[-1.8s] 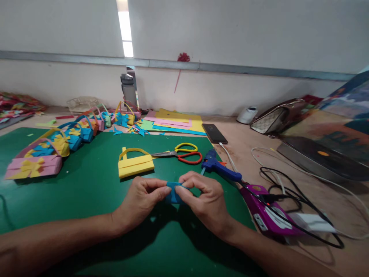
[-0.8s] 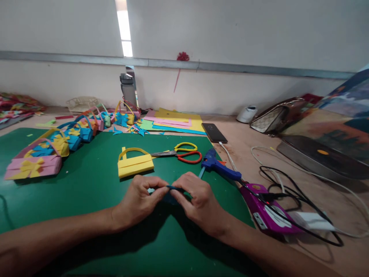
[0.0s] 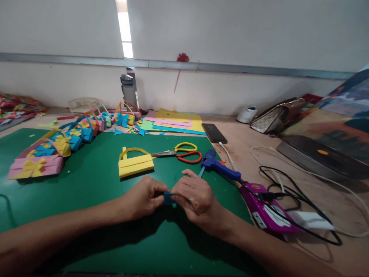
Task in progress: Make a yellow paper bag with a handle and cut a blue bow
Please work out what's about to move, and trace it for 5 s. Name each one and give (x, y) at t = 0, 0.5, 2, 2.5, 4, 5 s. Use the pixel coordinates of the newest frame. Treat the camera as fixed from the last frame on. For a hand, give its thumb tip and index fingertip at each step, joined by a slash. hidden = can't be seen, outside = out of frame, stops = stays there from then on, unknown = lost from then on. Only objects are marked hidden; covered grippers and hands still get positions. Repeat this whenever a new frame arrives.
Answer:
small folded blue paper: (168, 198) (170, 187) (172, 180) (168, 176) (176, 178) (170, 190)
left hand: (165, 197)/(169, 208) (173, 192)/(175, 194) (173, 184)/(171, 191) (170, 181)/(171, 183) (169, 181)/(171, 188) (169, 185)/(167, 191)
right hand: (174, 191)/(175, 202) (177, 184)/(179, 195) (175, 185)/(175, 194) (176, 185)/(179, 192) (169, 186)/(171, 192) (171, 186)/(173, 195)

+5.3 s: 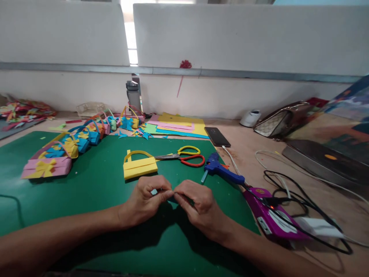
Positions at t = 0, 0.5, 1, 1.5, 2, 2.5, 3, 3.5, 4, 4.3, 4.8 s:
small folded blue paper: (172, 195) (171, 188) (167, 184) (168, 183) (169, 183) (171, 185) (176, 191) (175, 192) (169, 185) (169, 182) (167, 187)
scissors with red and yellow handles: (181, 156) (181, 156) (181, 156) (180, 156) (186, 142) (200, 163) (191, 184) (193, 184) (196, 179) (198, 180) (200, 186)
left hand: (173, 190)/(171, 200) (171, 186)/(170, 198) (171, 181)/(167, 194) (172, 180)/(167, 195) (172, 179)/(168, 192) (171, 177)/(169, 197) (176, 187)/(170, 198) (175, 183)/(167, 195) (172, 183)/(170, 189) (173, 184)/(171, 192) (167, 188)/(169, 197)
right hand: (174, 192)/(174, 202) (179, 183)/(178, 192) (213, 161)/(210, 166) (185, 159)/(184, 152) (190, 144)/(187, 135) (183, 168)/(185, 149) (177, 192)/(178, 168) (179, 188)/(180, 167) (177, 188)/(182, 168) (177, 185)/(184, 169) (179, 193)/(184, 171)

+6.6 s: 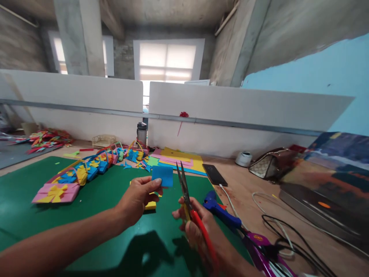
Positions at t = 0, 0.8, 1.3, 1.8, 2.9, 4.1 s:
small folded blue paper: (163, 177) (170, 196) (161, 173) (162, 169) (162, 175) (162, 176)
scissors with red and yellow handles: (190, 211) (193, 196) (184, 193) (190, 192) (183, 196) (182, 199)
left hand: (164, 180)/(163, 186) (172, 191)/(172, 205) (163, 169)/(161, 180) (163, 163)/(163, 172) (163, 169)/(166, 177) (164, 170)/(168, 178)
right hand: (186, 217)/(180, 202) (178, 196)/(180, 184) (181, 197)/(175, 190) (188, 193)/(178, 193) (179, 199)/(176, 204) (175, 198)/(171, 203)

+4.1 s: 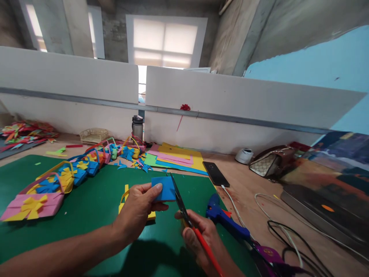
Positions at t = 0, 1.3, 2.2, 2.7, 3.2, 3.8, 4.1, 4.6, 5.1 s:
left hand: (166, 182)/(170, 189) (165, 181)/(170, 188) (165, 181)/(169, 188) (165, 181)/(169, 189) (166, 181)/(170, 190) (167, 181)/(169, 190) (166, 181)/(168, 190) (166, 181)/(168, 191) (165, 181)/(163, 193)
right hand: (181, 224)/(174, 220) (191, 235)/(173, 219) (187, 232)/(183, 234) (185, 227)/(179, 226) (185, 227)/(178, 225) (185, 227)/(179, 224) (185, 227)/(179, 224) (185, 226)/(180, 227) (183, 230)/(182, 228)

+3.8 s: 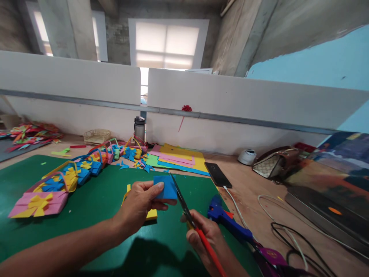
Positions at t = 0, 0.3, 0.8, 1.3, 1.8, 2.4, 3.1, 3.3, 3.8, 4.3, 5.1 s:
left hand: (168, 181)/(171, 190) (168, 181)/(170, 190) (168, 181)/(169, 191) (166, 180)/(165, 192) (162, 172)/(164, 188) (162, 173)/(161, 189) (164, 176)/(161, 193) stops
right hand: (187, 226)/(180, 224) (186, 226)/(180, 224) (186, 225)/(182, 226) (185, 229)/(183, 227) (186, 230)/(186, 232) (181, 238)/(184, 228) (187, 241)/(184, 230) (189, 241)/(183, 229) (187, 240)/(184, 229) (186, 235)/(186, 233) (183, 233)/(188, 235)

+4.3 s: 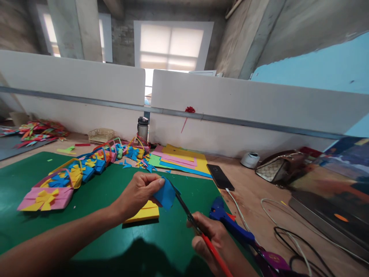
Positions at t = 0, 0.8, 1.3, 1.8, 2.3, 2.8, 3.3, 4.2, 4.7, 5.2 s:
small folded blue paper: (165, 194) (165, 194) (166, 197) (168, 199) (168, 198) (168, 199) (176, 219) (168, 241) (170, 239) (170, 246)
scissors with red and yellow handles: (195, 225) (194, 224) (193, 225) (195, 227) (195, 226) (195, 226) (202, 222) (190, 232) (193, 237) (189, 242)
left hand: (168, 177)/(164, 194) (167, 178)/(164, 194) (168, 180)/(161, 197) (170, 183)/(162, 200) (170, 183)/(163, 200) (169, 182)/(164, 197) (174, 202)/(173, 219) (170, 233)/(161, 251) (170, 244)/(166, 255) (167, 234)/(161, 251)
right hand: (189, 234)/(189, 233) (185, 232)/(191, 235) (185, 243)/(189, 235) (186, 233)/(188, 234) (184, 233)/(188, 235) (185, 233)/(190, 237) (183, 224)/(187, 206) (174, 243)/(177, 222) (176, 247)/(180, 223) (173, 256)/(175, 229)

